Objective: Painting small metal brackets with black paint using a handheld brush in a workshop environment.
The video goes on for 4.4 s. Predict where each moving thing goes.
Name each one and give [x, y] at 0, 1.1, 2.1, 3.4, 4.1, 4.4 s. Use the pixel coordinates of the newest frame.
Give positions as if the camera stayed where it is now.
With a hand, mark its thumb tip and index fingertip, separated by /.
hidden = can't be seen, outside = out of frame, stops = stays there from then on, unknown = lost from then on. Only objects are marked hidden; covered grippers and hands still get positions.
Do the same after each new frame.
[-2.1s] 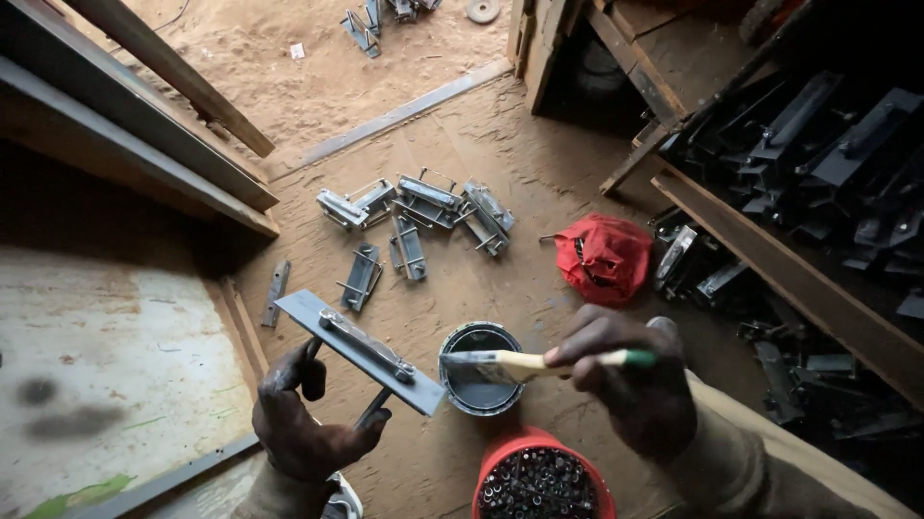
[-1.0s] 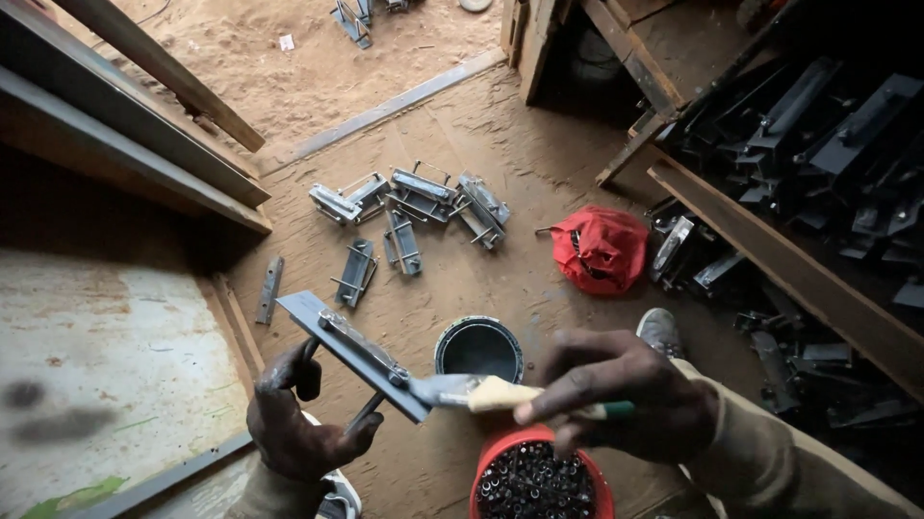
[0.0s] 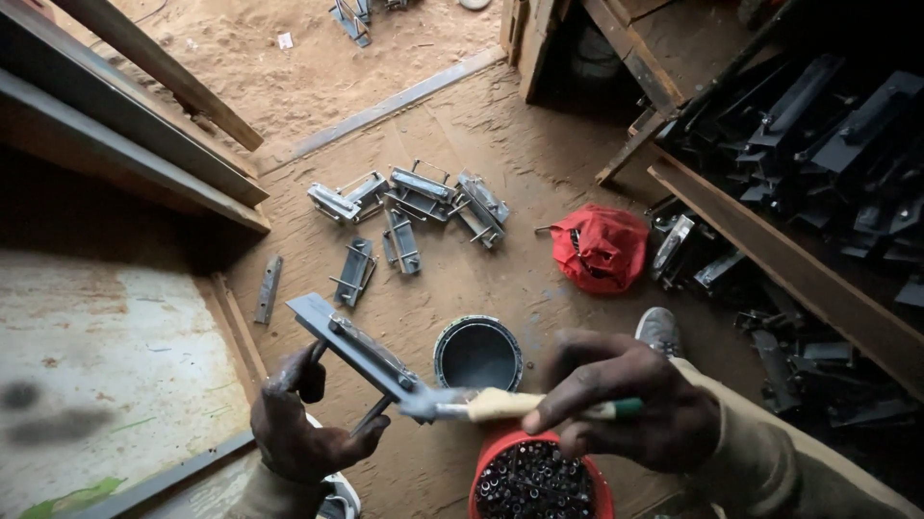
wooden-handled paintbrush: [505, 405] [529, 284] [512, 291] [518, 312] [504, 337] [519, 341]
grey angle bracket with bolts: [361, 356] [460, 409] [377, 396] [389, 401] stops
left hand: [386, 417]/[312, 351] [434, 455]/[421, 363] [377, 384]/[390, 379] [344, 423]/[400, 365] unknown
right hand: [571, 438]/[539, 423] [603, 233]/[568, 264] [576, 230]/[546, 264] [578, 266]/[549, 293] [587, 275]/[546, 307] [580, 331]/[552, 347]

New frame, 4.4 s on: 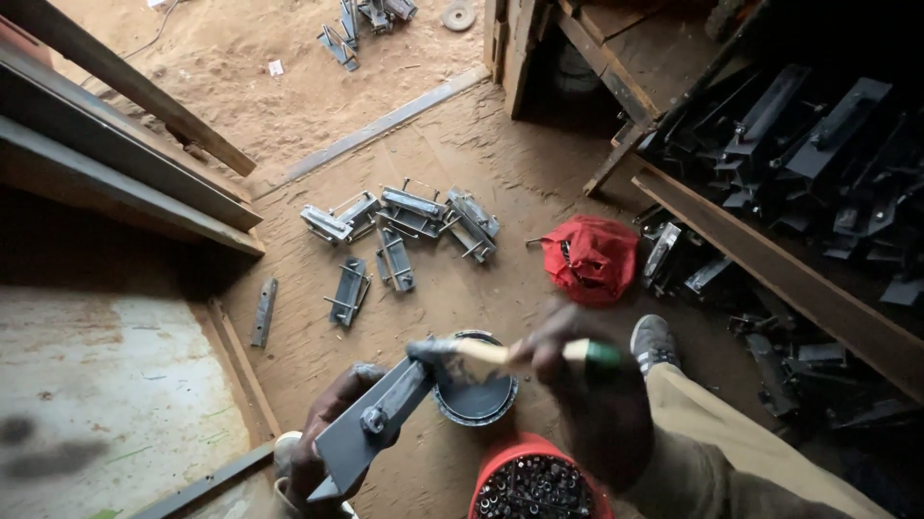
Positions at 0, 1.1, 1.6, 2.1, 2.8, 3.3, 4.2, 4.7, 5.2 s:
wooden-handled paintbrush: [491, 356] [484, 371] [476, 397] [477, 387] [418, 365] [445, 434] [488, 376] [489, 350] [481, 359]
grey angle bracket with bolts: [372, 421] [378, 376] [365, 370] [379, 369] [427, 371] [417, 381] [399, 359] [381, 402] [361, 387]
left hand: outside/[385, 466] [338, 404]/[378, 387] [320, 391]/[374, 381] [335, 390]/[375, 389] [379, 353]/[406, 405] [381, 357]/[405, 415] [372, 347]/[395, 396] [343, 407]/[378, 450] [325, 380]/[377, 421]
right hand: [546, 344]/[524, 360] [566, 359]/[530, 366] [532, 454]/[500, 421] [535, 435]/[503, 407] [473, 413]/[451, 381] [481, 444]/[482, 418] [514, 366]/[518, 355] [518, 356]/[518, 353] [530, 362]/[552, 363]

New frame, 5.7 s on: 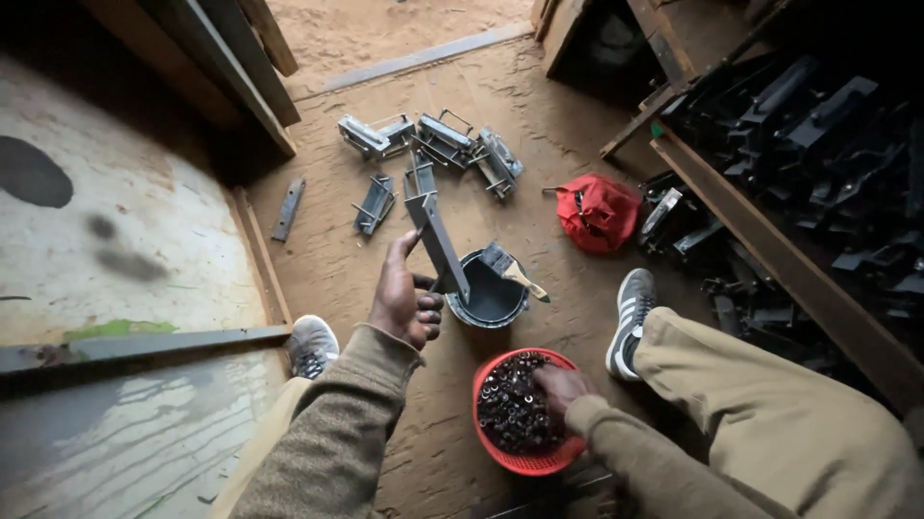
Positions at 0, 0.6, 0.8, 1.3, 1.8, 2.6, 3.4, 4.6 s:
grey angle bracket with bolts: [437, 245] [458, 248] [466, 252] [480, 256] [476, 258] [478, 253] [491, 274] [510, 264]
flat clamp bar with two bolts: hidden [541, 255] [522, 262] [508, 261] [500, 267] [484, 257] [493, 283] [513, 267]
left hand: [410, 226]/[433, 278] [426, 229]/[451, 282] [433, 230]/[452, 282] [449, 233]/[460, 283] [456, 232]/[463, 284] [465, 218]/[477, 281] [512, 273]/[449, 284] [502, 239]/[485, 286]
right hand: [534, 396]/[535, 383] [546, 258]/[539, 248] [527, 258]/[521, 250] [516, 266]/[507, 259] [509, 270]/[502, 265] [505, 259]/[510, 260] [532, 253]/[537, 245] [539, 296]/[540, 251]

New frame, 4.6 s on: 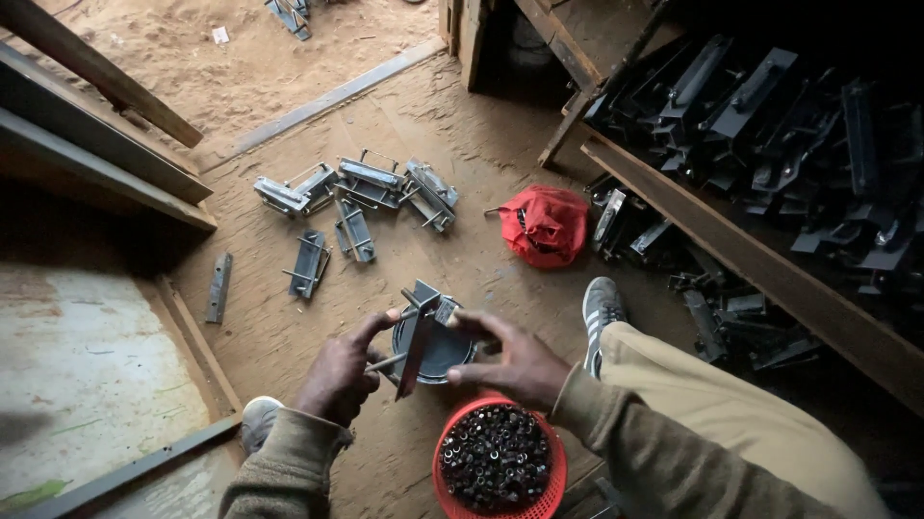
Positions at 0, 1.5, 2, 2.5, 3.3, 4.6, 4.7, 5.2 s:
grey angle bracket with bolts: [416, 339] [427, 331] [437, 329] [531, 251] [693, 160] hidden hidden hidden
flat clamp bar with two bolts: [420, 342] [436, 333] [446, 330] [533, 254] [696, 162] hidden hidden hidden
left hand: [403, 312]/[397, 365] [405, 319]/[408, 364] [371, 296]/[420, 369] [348, 295]/[392, 346] [387, 301]/[416, 347] [428, 314]/[446, 353] [425, 311]/[444, 348] [378, 280]/[406, 315]
right hand: [443, 380]/[450, 315] [423, 370]/[446, 325] [429, 366]/[459, 326] [517, 264]/[534, 249] [684, 162]/[695, 173] [679, 10]/[711, 9] [679, 10]/[735, 6] [559, 290]/[555, 260]

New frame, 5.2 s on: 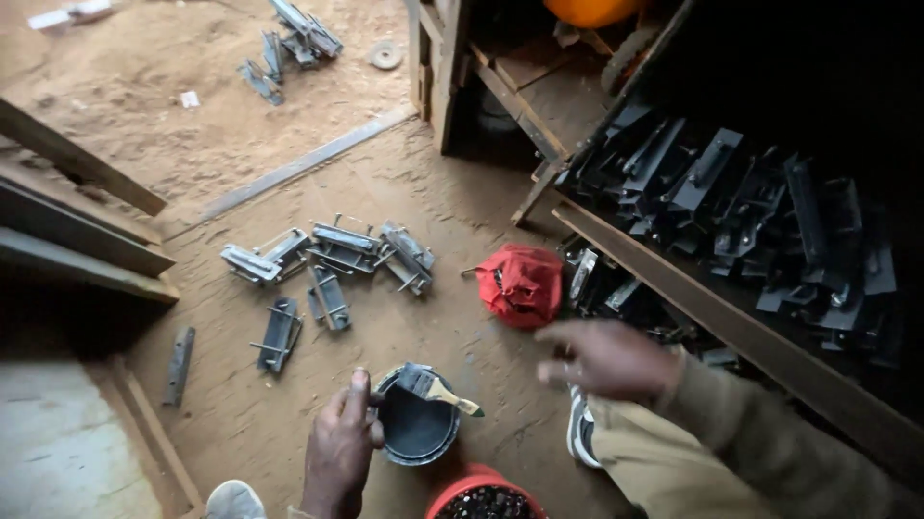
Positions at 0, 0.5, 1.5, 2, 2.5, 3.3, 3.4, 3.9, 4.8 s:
wooden-handled paintbrush: [437, 391] [439, 388] [422, 391] [482, 397] [527, 402] [492, 366] [484, 388] [485, 424] [509, 480]
grey angle bracket with two holes: [329, 298] [329, 298] [329, 298] [329, 298] [344, 302] [351, 406] [375, 439] outside outside
flat clamp bar with two bolts: [316, 304] [316, 304] [316, 304] [316, 304] [339, 306] [389, 422] [419, 464] outside outside
left hand: [358, 371]/[388, 404] [327, 379]/[355, 408] [306, 357]/[306, 371] [333, 327]/[328, 338] [353, 315]/[348, 320] [374, 409]/[382, 383] [393, 433]/[404, 406] outside outside
right hand: [544, 370]/[537, 335] [459, 413]/[475, 376] [449, 424]/[441, 420] unknown

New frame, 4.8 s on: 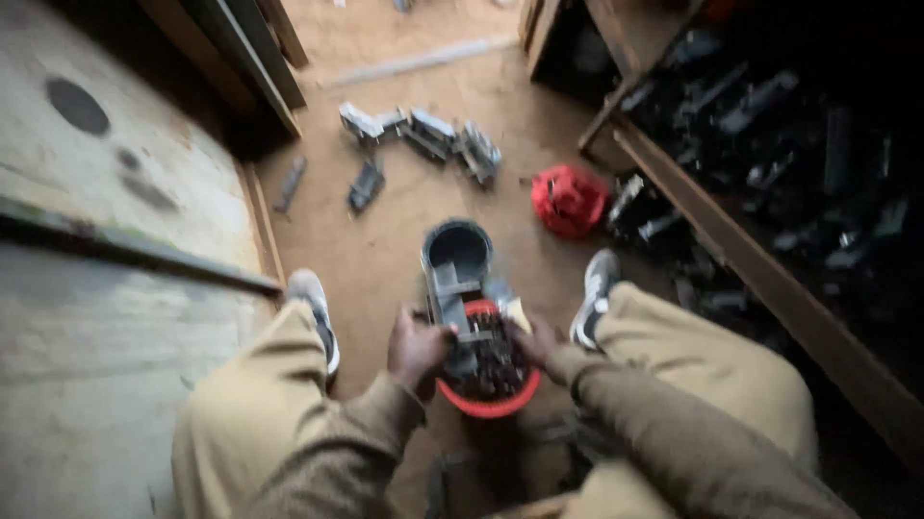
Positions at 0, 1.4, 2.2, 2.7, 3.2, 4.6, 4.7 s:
wooden-handled paintbrush: [513, 311] [546, 264] [578, 253] [575, 237] [568, 235] [559, 293] [552, 290]
grey angle bracket with two holes: [450, 314] [525, 314] [550, 293] [542, 283] [537, 282] [539, 360] [537, 355]
flat clamp bar with two bolts: [455, 317] [454, 360] [478, 366] [487, 370] stops
left hand: [459, 326]/[434, 312] [444, 361]/[435, 362] [468, 334]/[450, 345] [447, 392]/[440, 389] [391, 401]/[386, 394] [507, 377]/[520, 343] [495, 364]/[492, 332]
right hand: [507, 331]/[511, 314] [537, 293]/[547, 285] [548, 277]/[556, 268] [544, 267]/[555, 258] [540, 265]/[550, 256] [519, 328]/[526, 316] [516, 319]/[523, 309]

